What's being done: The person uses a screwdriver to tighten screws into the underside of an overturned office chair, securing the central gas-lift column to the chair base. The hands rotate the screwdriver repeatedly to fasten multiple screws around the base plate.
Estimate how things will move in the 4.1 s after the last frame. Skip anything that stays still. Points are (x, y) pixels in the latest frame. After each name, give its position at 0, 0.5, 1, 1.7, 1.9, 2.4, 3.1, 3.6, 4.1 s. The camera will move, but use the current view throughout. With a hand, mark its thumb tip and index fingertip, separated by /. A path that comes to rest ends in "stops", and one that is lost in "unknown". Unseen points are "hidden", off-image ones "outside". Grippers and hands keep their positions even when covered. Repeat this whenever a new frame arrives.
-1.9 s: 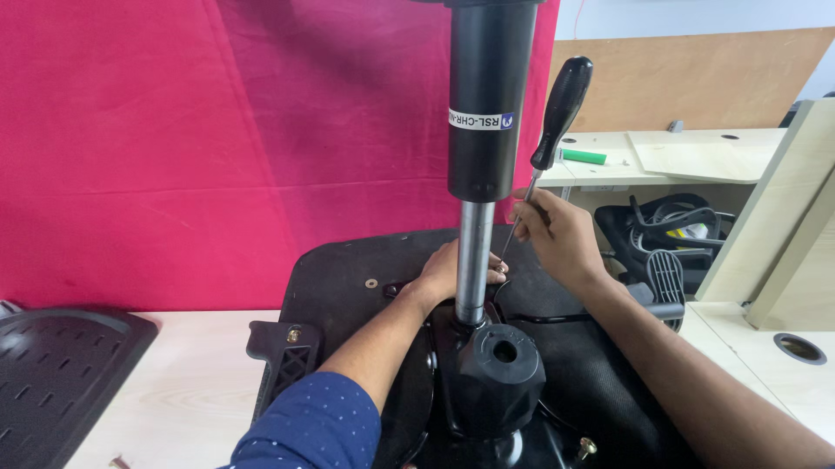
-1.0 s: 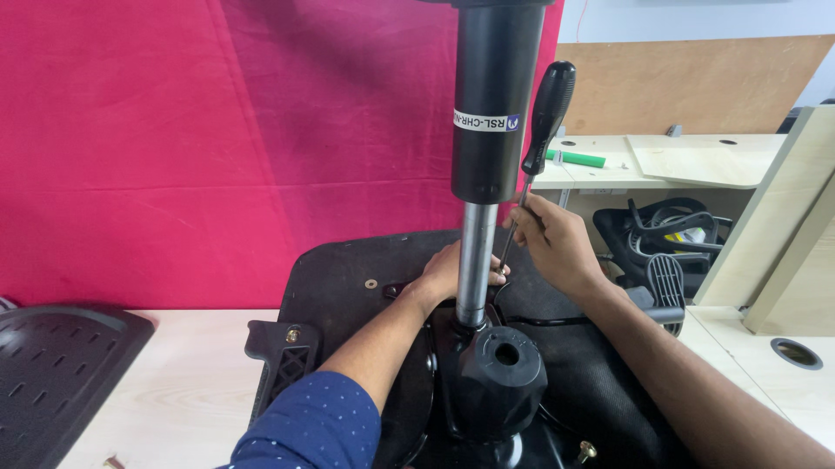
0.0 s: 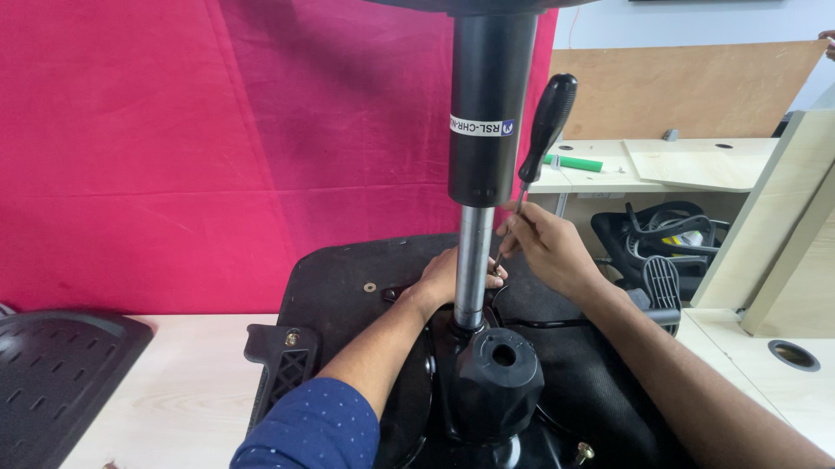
right hand: (513, 219)/(502, 215) (509, 220)/(505, 227) (517, 214)/(517, 219) (515, 216)/(515, 224) (513, 217)/(511, 222) (501, 225)/(507, 227) (498, 229)/(510, 233) (502, 231)/(500, 227) (501, 231)/(508, 223)

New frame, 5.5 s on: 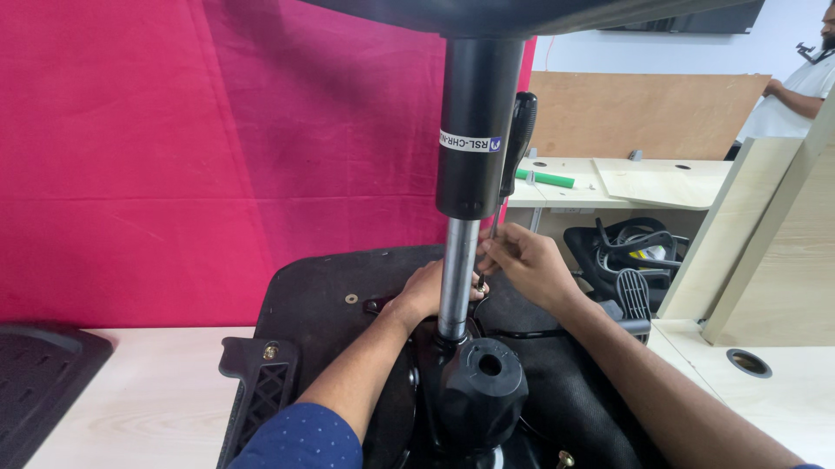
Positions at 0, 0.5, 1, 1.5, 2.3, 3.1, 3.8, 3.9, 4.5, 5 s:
black-handled screwdriver: (506, 189) (505, 194) (520, 187) (525, 184) (436, 203) (346, 256) (334, 268) (336, 269) (340, 267) (393, 177)
left hand: (481, 294)/(475, 284) (481, 294)/(477, 286) (481, 300)/(476, 288) (476, 301)/(475, 294) (384, 269)/(389, 259) (367, 283)/(375, 277) (372, 312)/(368, 299) (372, 311)/(367, 300) (374, 300)/(367, 297) (376, 300)/(372, 294)
right hand: (489, 246)/(483, 241) (484, 250)/(496, 251) (493, 244)/(488, 243) (492, 238)/(496, 243) (473, 248)/(458, 256) (378, 288)/(381, 290) (379, 289)/(376, 284) (379, 291)/(378, 285) (382, 281)/(381, 290) (385, 224)/(377, 228)

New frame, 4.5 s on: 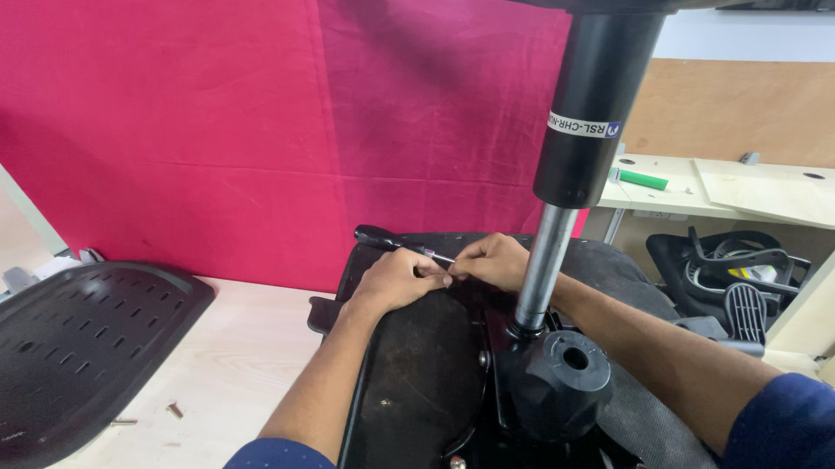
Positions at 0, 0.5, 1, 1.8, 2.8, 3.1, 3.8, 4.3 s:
black-handled screwdriver: (417, 249) (480, 165) (477, 164) (473, 166) (462, 168) (472, 169) (448, 166) (461, 168)
left hand: (448, 284)/(440, 281) (451, 284)/(447, 278) (448, 283)/(449, 274) (452, 281)/(449, 274) (463, 258)/(459, 255) (460, 260)/(458, 255) (456, 257)/(463, 260) (458, 257)/(460, 250)
right hand: (457, 267)/(454, 275) (467, 211)/(457, 214) (464, 213)/(454, 207) (463, 215)/(451, 205) (455, 225)/(451, 213) (460, 224)/(457, 217) (460, 225)/(453, 218) (458, 225)/(452, 222)

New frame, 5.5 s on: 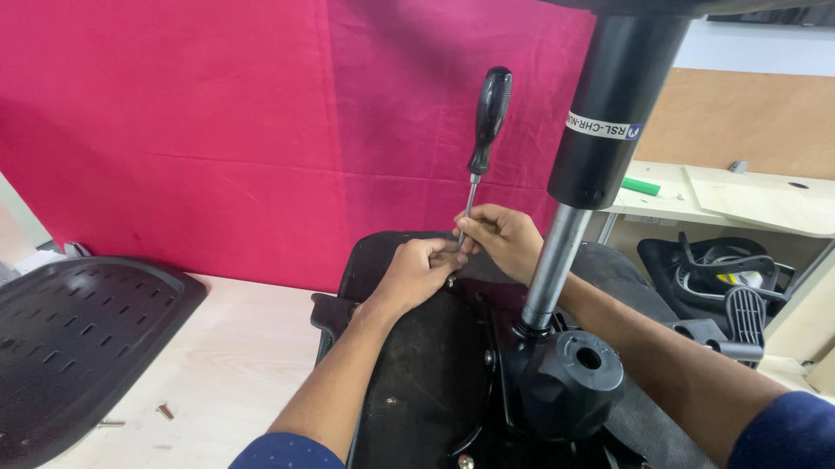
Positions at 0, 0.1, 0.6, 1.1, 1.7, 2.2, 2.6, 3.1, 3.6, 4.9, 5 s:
black-handled screwdriver: (478, 167) (500, 154) (654, 186) outside (805, 338) (761, 337) (753, 339) (766, 348) (779, 360) (764, 376) (760, 377)
left hand: (463, 259)/(464, 250) (463, 252)/(460, 239) (456, 248)/(457, 232) (561, 310)/(581, 292) outside/(703, 444) outside/(698, 450) outside outside outside outside/(692, 455) outside/(698, 434)
right hand: (464, 222)/(457, 221) (484, 210)/(479, 213) (636, 239)/(623, 260) (779, 387)/(741, 364) (732, 421)/(723, 403) (703, 424)/(695, 402) (702, 427)/(695, 400) (718, 427)/(702, 398) (743, 411)/(714, 379) (724, 436)/(725, 410) (727, 438)/(730, 405)

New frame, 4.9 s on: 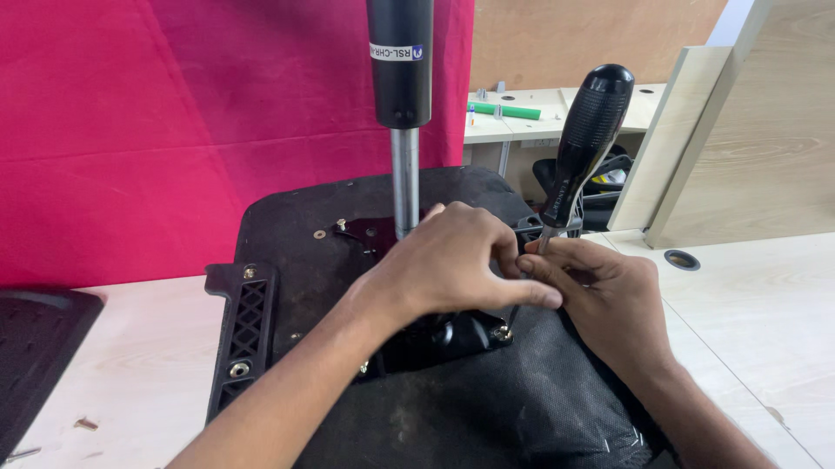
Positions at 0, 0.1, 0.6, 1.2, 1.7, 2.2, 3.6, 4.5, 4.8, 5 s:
black-handled screwdriver: (555, 219) (551, 220) (548, 214) (588, 239) (580, 227) (553, 221) (554, 217) (546, 210) (546, 211) (553, 213)
left hand: (558, 310)/(503, 284) (564, 295)/(508, 269) (565, 243)/(558, 227) (507, 352)/(484, 331) (506, 328)/(489, 325) (506, 334)/(486, 329) (545, 257)/(506, 260) (577, 223)/(558, 203) (568, 227)/(563, 208) (573, 235)/(575, 218)
right hand: (534, 269)/(536, 252) (535, 270)/(538, 247) (529, 273)/(528, 256) (547, 282)/(534, 266) (545, 279)/(528, 262) (531, 282)/(517, 262) (540, 259)/(538, 256) (526, 267)/(519, 265) (537, 259)/(521, 248) (545, 250)/(519, 245)

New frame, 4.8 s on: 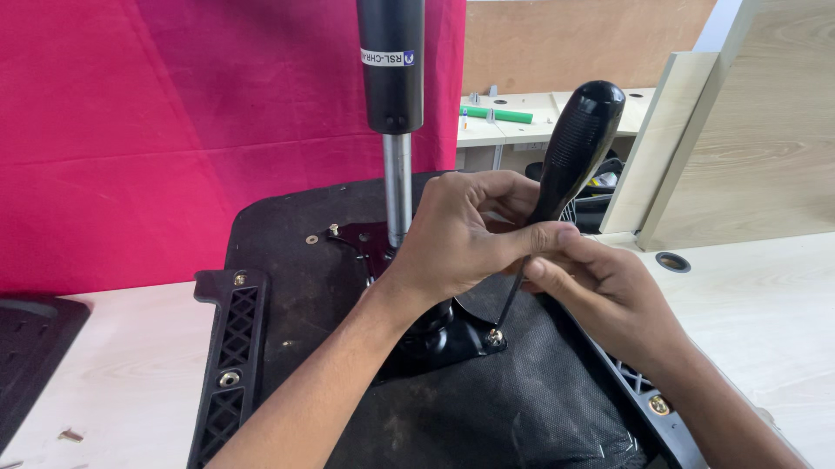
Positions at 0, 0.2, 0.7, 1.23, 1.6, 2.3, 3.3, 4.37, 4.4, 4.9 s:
left hand: (564, 235)/(559, 216) (569, 242)/(571, 226) (559, 241)/(547, 207) (555, 242)/(568, 204) (554, 237)/(563, 205) (555, 262)/(553, 236) (560, 260)/(551, 241) (554, 255)/(546, 241) (554, 254)/(545, 239) (552, 261)/(538, 248)
right hand: (535, 266)/(518, 255) (542, 257)/(516, 252) (536, 266)/(521, 257) (560, 245)/(532, 233) (591, 203)/(559, 161) (561, 205)/(560, 173) (565, 212)/(551, 178) (571, 210)/(549, 175) (570, 210)/(550, 173) (566, 221)/(549, 188)

